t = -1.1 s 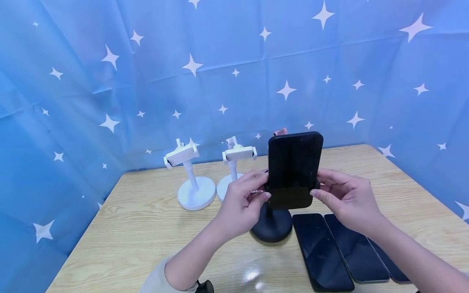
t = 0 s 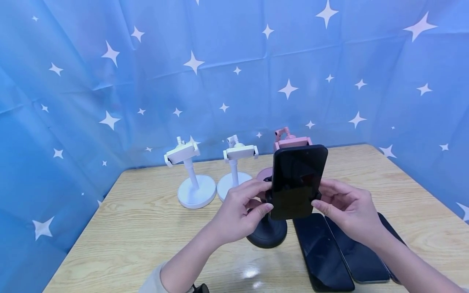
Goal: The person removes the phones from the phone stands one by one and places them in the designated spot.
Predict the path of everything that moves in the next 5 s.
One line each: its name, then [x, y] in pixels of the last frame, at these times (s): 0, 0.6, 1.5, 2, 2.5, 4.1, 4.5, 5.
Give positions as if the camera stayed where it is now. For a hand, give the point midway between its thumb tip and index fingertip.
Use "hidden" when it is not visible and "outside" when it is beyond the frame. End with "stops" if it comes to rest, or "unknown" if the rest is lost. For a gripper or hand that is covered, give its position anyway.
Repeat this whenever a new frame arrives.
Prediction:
black smartphone: [298, 181] [291, 182] [290, 182] [289, 182] [289, 186] [388, 202] [423, 236] [437, 257]
black phone stand: [267, 220] [267, 216] [266, 216] [265, 215] [264, 215] [271, 213] [273, 210] [281, 200]
left hand: [281, 197] [291, 195] [290, 201] [287, 202] [289, 205] [299, 198] [305, 192] [314, 181]
right hand: [319, 190] [278, 160] [283, 158] [283, 160] [284, 162] [378, 175] [392, 200] [401, 219]

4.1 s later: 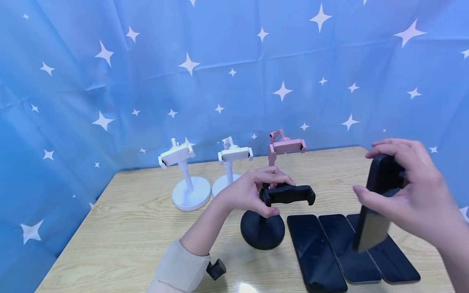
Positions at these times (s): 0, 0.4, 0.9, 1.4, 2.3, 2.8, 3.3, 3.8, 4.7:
black smartphone: [378, 203] [412, 236] [425, 256] [432, 264] [438, 270] [439, 271] [441, 271] [427, 253] [420, 249]
black phone stand: [265, 215] [268, 211] [275, 201] [291, 195] [318, 181] [319, 172] stops
left hand: [293, 199] [298, 194] [307, 182] [327, 172] [367, 156] [369, 148] [367, 154] [366, 150] [362, 144]
right hand: [369, 176] [382, 201] [391, 220] [396, 229] [403, 238] [403, 238] [404, 237] [397, 225] [387, 217]

